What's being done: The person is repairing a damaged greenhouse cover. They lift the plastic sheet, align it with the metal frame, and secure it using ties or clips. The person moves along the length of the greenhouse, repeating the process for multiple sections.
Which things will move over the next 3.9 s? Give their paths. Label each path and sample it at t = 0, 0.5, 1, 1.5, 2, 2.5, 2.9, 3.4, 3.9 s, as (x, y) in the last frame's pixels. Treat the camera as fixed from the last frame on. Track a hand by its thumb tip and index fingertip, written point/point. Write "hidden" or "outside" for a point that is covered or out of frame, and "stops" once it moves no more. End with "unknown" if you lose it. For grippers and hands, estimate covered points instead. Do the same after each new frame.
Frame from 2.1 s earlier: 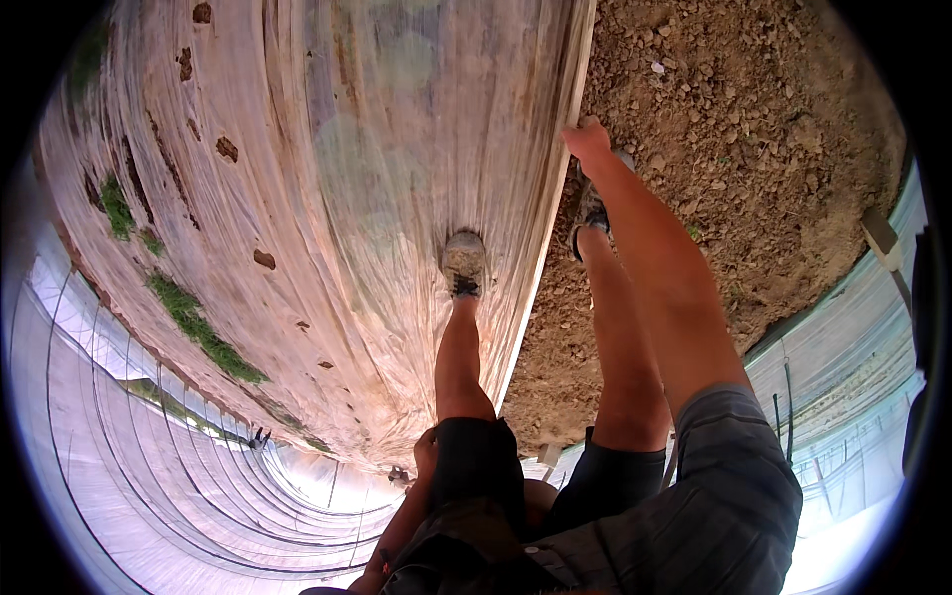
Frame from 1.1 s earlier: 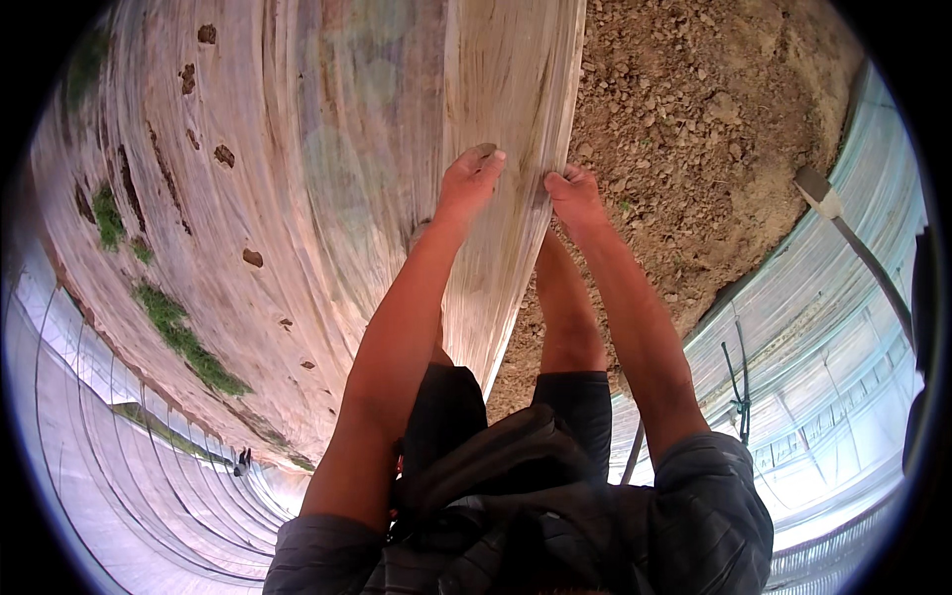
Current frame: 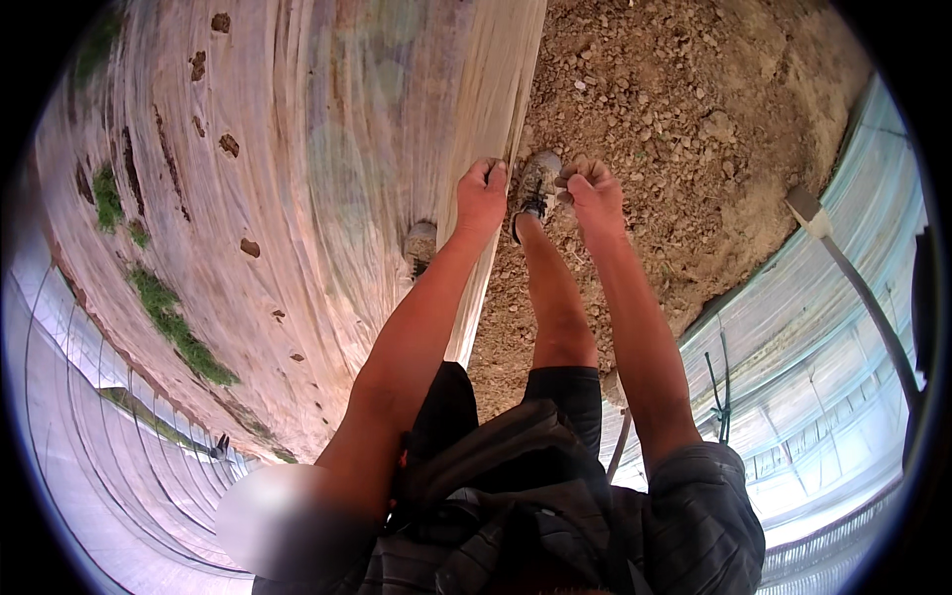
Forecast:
large dirty translucent plastic sheet: (342, 201) (359, 155) (351, 84) (337, 9) outside hidden hidden hidden hidden
left hand: (501, 164)/(503, 172) (503, 169)/(505, 176) (498, 65)/(469, 61) outside outside unknown
right hand: (570, 178)/(573, 163) (544, 139)/(532, 133) (455, 144)/(456, 143) (408, 202)/(396, 180) (590, 7)/(568, 2) outside unknown

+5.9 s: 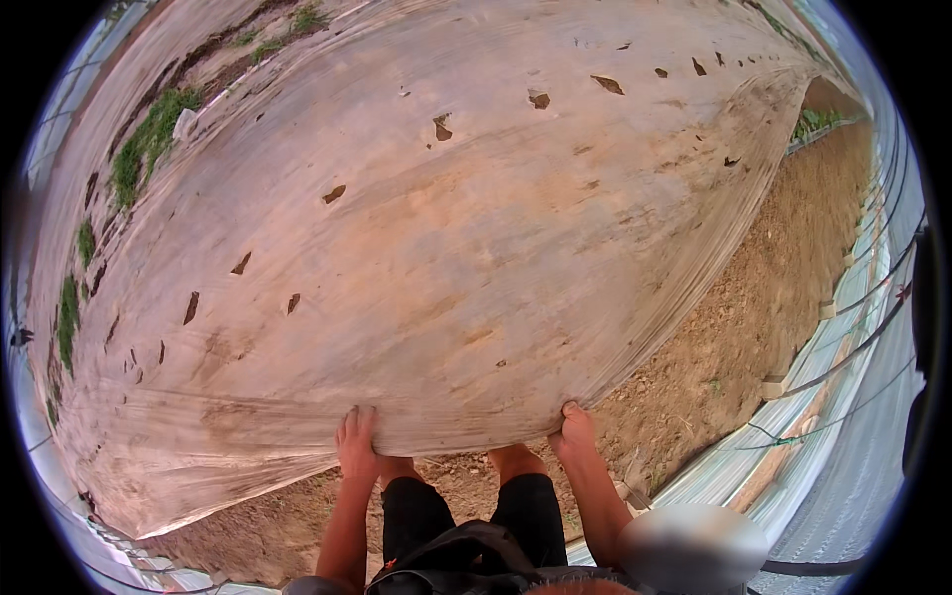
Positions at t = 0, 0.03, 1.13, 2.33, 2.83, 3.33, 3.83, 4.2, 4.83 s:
large dirty translucent plastic sheet: (424, 253) (423, 252) (387, 282) (407, 306) (413, 290) (435, 290) (436, 321) (435, 326) (428, 309)
left hand: (368, 444)/(367, 414) (369, 445)/(368, 419) (399, 479)/(392, 445) (441, 392)/(423, 363) (462, 400)/(447, 375) (461, 400)/(449, 375) (472, 397)/(459, 375) (479, 404)/(464, 381) (482, 413)/(469, 387)
right hand: (562, 395)/(559, 382) (562, 400)/(559, 387) (590, 386)/(584, 375) (587, 404)/(585, 395) (578, 407)/(575, 399) (569, 409)/(566, 402) (559, 397)/(557, 393) (553, 405)/(551, 401) (551, 405)/(550, 406)

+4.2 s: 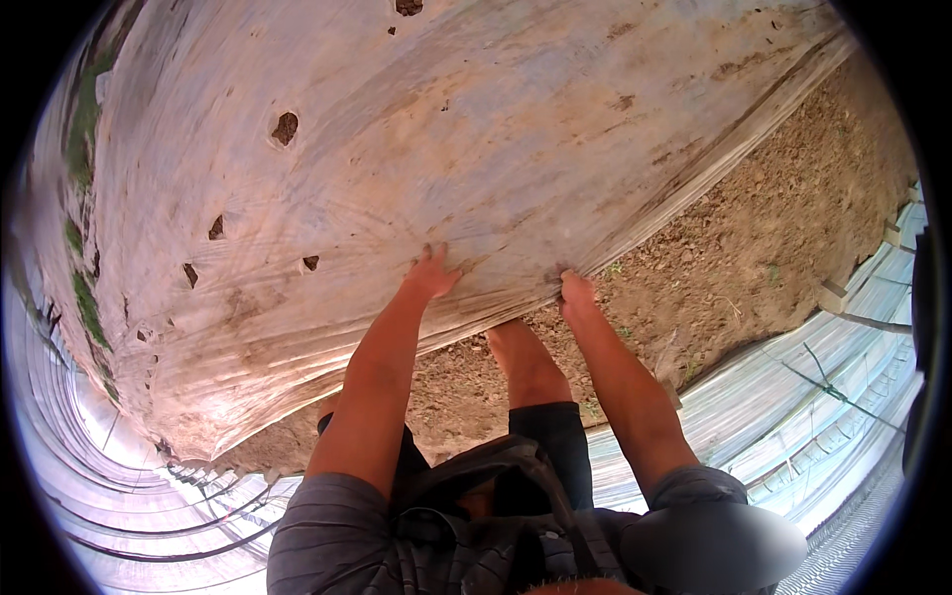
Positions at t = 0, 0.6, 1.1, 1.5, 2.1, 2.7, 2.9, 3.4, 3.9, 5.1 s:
large dirty translucent plastic sheet: (394, 178) (384, 158) (384, 160) (396, 156) (407, 146) (400, 140) (383, 138) (418, 133) (464, 163) (417, 180)
left hand: (461, 273)/(444, 242) (469, 282)/(454, 248) (521, 279)/(509, 258) (525, 283)/(521, 273) (500, 294)/(503, 272) (498, 288)/(492, 278) (487, 270)/(482, 262) (490, 256)/(489, 243) (451, 216)/(446, 211) (474, 304)/(470, 285)
right hand: (562, 274)/(561, 266) (561, 272)/(561, 273) (549, 267)/(555, 272) (543, 269)/(547, 277) (541, 280)/(546, 272) (551, 302)/(552, 296) (552, 294)/(558, 295) (574, 332)/(569, 334) (584, 341)/(580, 342) (616, 442)/(611, 438)

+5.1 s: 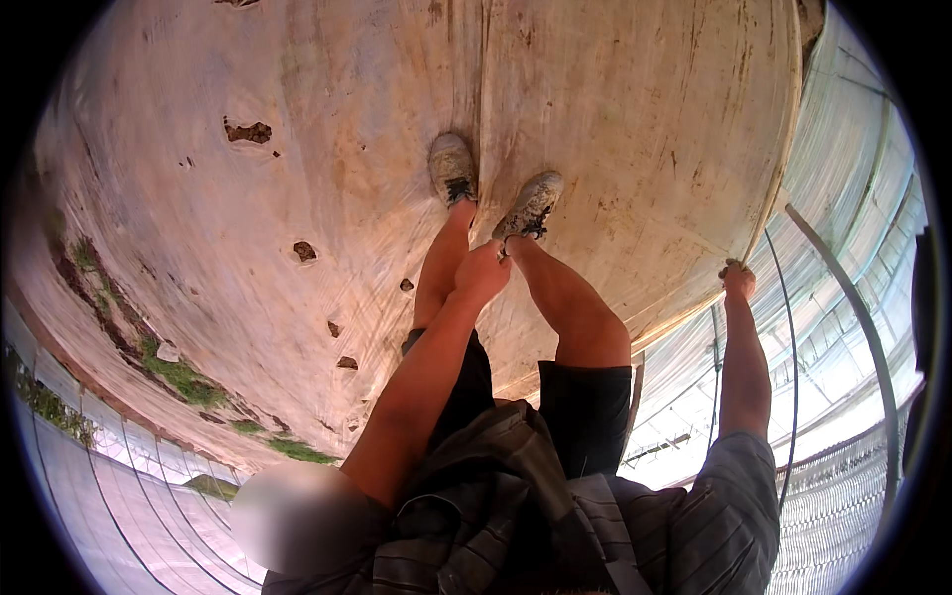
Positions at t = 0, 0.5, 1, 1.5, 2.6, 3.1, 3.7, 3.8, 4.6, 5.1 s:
large dirty translucent plastic sheet: (409, 193) (412, 184) (460, 164) (502, 145) (555, 163) (555, 155) (576, 260) (584, 255) (666, 196) (678, 178)
left hand: (509, 261)/(499, 245) (524, 252)/(516, 236) (658, 259)/(652, 246) (639, 235)/(626, 235) (648, 234)/(635, 234) (649, 231)/(638, 232) (631, 225)/(626, 215) (640, 201)/(637, 193) (750, 178)/(748, 176) (776, 170)/(774, 169)
right hand: (733, 264)/(728, 262) (705, 244)/(705, 244) (663, 246)/(660, 235) (667, 229)/(664, 230) (704, 213)/(700, 210) (715, 216)/(711, 217) (724, 226)/(718, 233) (741, 227)/(734, 228) (728, 210)/(724, 210) (730, 210)/(726, 205)

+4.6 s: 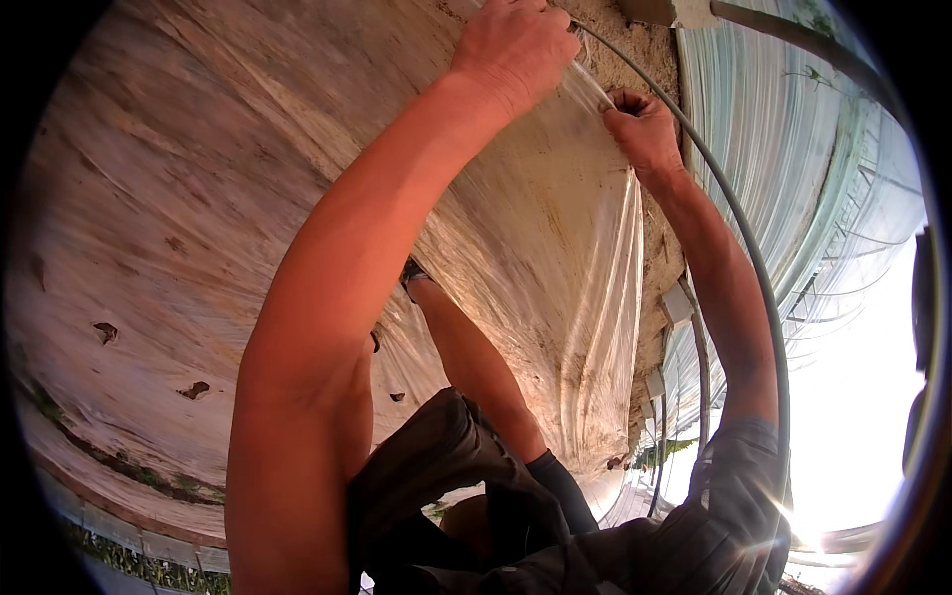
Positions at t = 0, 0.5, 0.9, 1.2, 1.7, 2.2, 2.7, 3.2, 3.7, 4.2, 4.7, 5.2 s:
large dirty translucent plastic sheet: (461, 216) (433, 193) (421, 199) (400, 217) (266, 241) (266, 250) (268, 256) (274, 254) (275, 255) (282, 254) (285, 248) (286, 246)
left hand: (560, 44)/(557, 43) outside (531, 18)/(531, 17) (500, 25)/(502, 14) (461, 164)/(457, 160) (456, 174)/(453, 172) (441, 182)/(437, 187) (443, 181)/(439, 186) (444, 178)/(439, 191) (449, 176)/(445, 186) (451, 168)/(443, 185) (439, 178)/(435, 185)
right hand: (604, 113)/(600, 117) (606, 111)/(596, 107) (585, 109)/(581, 104) (529, 120)/(522, 120) (469, 162)/(465, 167) (466, 167)/(463, 159) (486, 150)/(489, 140) (496, 147)/(487, 138) (504, 147)/(507, 140) (504, 110)/(496, 113) (529, 93)/(521, 103) (529, 104)/(532, 100)

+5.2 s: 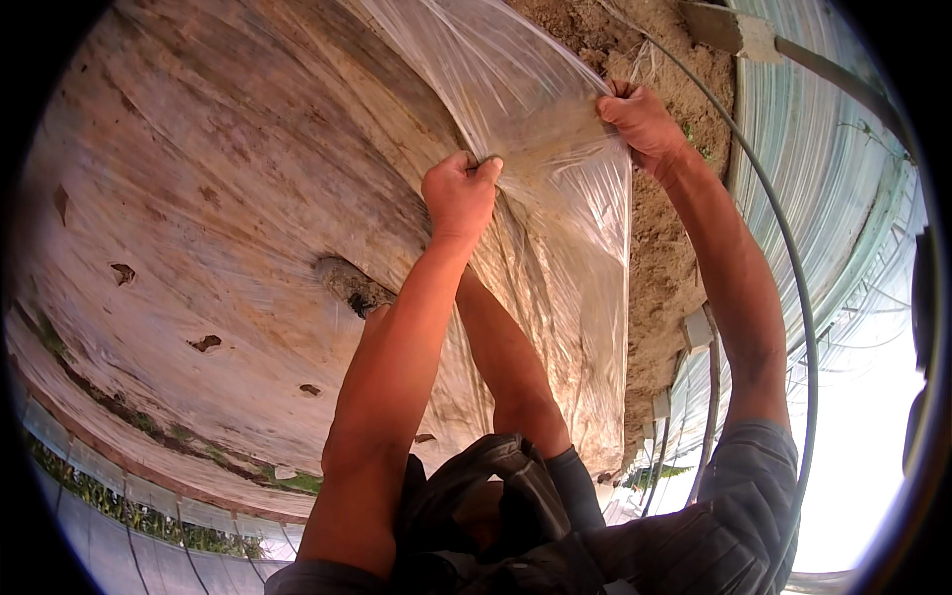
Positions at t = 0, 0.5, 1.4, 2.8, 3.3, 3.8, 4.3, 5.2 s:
large dirty translucent plastic sheet: (327, 208) (337, 203) (469, 201) (464, 187) (423, 187) (395, 184) (390, 182) (420, 156)
left hand: (493, 164)/(487, 170) (478, 130)/(468, 133) (623, 39)/(609, 36) (620, 32)/(599, 30) (585, 5)/(560, 7) (435, 19)/(421, 14) (400, 12)/(392, 5) outside
right hand: (593, 105)/(597, 102) (635, 93)/(648, 106) (654, 99)/(650, 96) (628, 45)/(617, 40) (652, 99)/(645, 96) (665, 166)/(669, 166) (679, 195)/(681, 198) (746, 141)/(735, 146)

